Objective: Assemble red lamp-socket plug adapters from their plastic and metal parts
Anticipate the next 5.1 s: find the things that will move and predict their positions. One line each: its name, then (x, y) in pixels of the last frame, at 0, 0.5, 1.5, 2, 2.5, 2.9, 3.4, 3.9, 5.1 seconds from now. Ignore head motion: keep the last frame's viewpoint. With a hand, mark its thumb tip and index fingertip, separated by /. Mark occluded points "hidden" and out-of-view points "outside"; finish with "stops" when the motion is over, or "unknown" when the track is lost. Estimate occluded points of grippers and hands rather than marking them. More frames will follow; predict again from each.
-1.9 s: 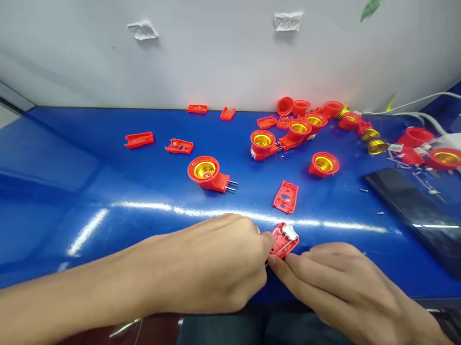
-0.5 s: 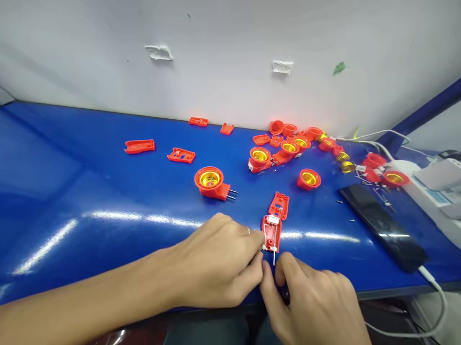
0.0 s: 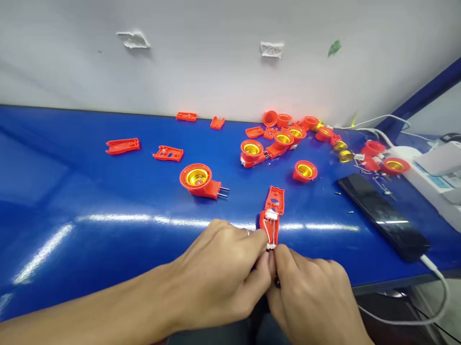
red plastic adapter housing half: (269, 229) (266, 229) (265, 225) (265, 226) (264, 226) (270, 228) (262, 220) (262, 220) (257, 223)
white switch with wires and plug pins: (271, 216) (267, 216) (265, 212) (265, 212) (264, 212) (272, 221) (260, 206) (258, 207) (254, 212)
small black-handled screwdriver: (277, 282) (281, 281) (287, 279) (284, 279) (280, 276) (278, 274) (283, 267) (288, 263) (324, 243)
left hand: (261, 251)/(250, 270) (255, 248)/(250, 267) (255, 247)/(241, 268) (258, 247)/(245, 269) (253, 256)/(247, 275) (247, 273)/(244, 286) (244, 231)/(257, 230) (249, 237)/(252, 243) (253, 249)/(249, 248)
right hand: (282, 257)/(279, 278) (284, 254)/(282, 279) (278, 249)/(281, 279) (277, 251)/(279, 277) unknown

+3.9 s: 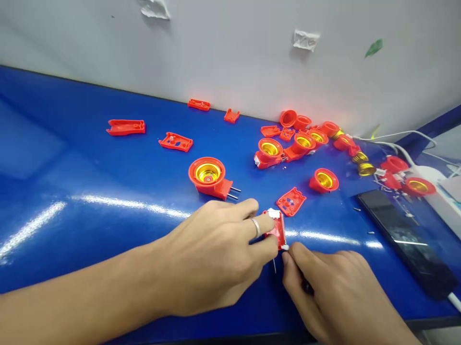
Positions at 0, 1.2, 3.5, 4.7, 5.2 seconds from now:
small black-handled screwdriver: (307, 286) (358, 270) hidden hidden hidden
left hand: (263, 249)/(264, 255) (269, 266)/(261, 262) (254, 256)/(251, 277) unknown
right hand: (289, 256)/(296, 284) (301, 255)/(306, 263) (290, 264)/(275, 234) (290, 259)/(279, 237) (293, 261)/(276, 233)

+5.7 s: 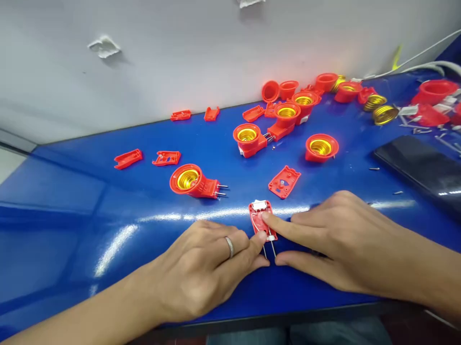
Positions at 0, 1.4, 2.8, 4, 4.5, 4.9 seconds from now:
red plastic adapter housing half: (262, 220) (246, 221) (243, 220) stops
white switch with wires and plug pins: (259, 206) (241, 207) (238, 208) stops
small black-handled screwdriver: hidden (279, 273) (276, 268) hidden (281, 220) (274, 220)
right hand: (281, 255)/(261, 220) (272, 249)/(277, 273) (270, 245)/(274, 269) (277, 245)/(285, 263) (255, 226)/(289, 237) (260, 231)/(283, 238)

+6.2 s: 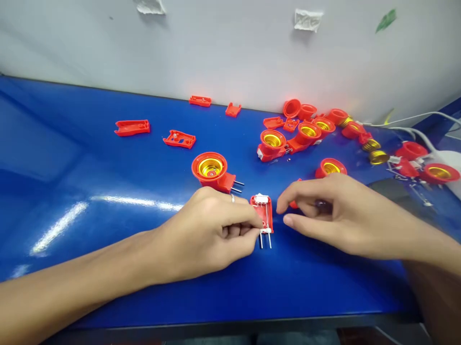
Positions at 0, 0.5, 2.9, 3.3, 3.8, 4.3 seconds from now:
red plastic adapter housing half: (262, 214) (266, 219) (266, 243) (263, 255) (263, 258) (263, 260)
white switch with wires and plug pins: (261, 199) (269, 205) (268, 234) (262, 235) (258, 239) (257, 241)
left hand: (254, 228)/(256, 241) (255, 244)/(240, 258) (262, 260)/(268, 235) (264, 259)/(264, 256) (261, 262)/(263, 251) (264, 271)/(260, 259)
right hand: (286, 220)/(282, 222) (275, 231)/(263, 234) (285, 251)/(277, 255) (286, 257)/(272, 261) (285, 264)/(274, 271) (287, 260)/(276, 269)

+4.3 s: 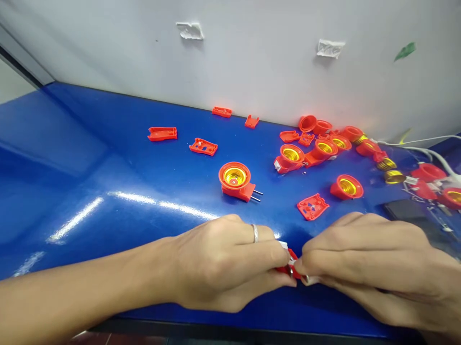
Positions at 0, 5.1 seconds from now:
white switch with wires and plug pins: (284, 248) (306, 243)
left hand: (291, 277)/(284, 266) (301, 257)/(305, 261)
right hand: (318, 268)/(307, 275) (377, 265)/(345, 291)

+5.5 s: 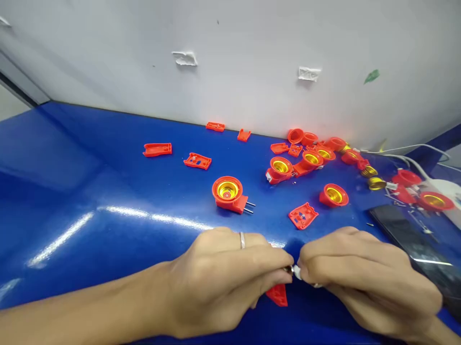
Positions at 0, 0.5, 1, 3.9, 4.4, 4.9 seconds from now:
red plastic adapter housing half: (277, 291) (275, 293) (278, 295) (283, 256) (279, 260) (279, 257)
white switch with wires and plug pins: (294, 271) (293, 274) (295, 274) (290, 242) (282, 244) (279, 243)
left hand: (281, 273)/(301, 271) (281, 276)/(296, 278) (283, 273)/(296, 278) (275, 279)/(261, 282) (273, 293)/(270, 283) (272, 296)/(261, 286)

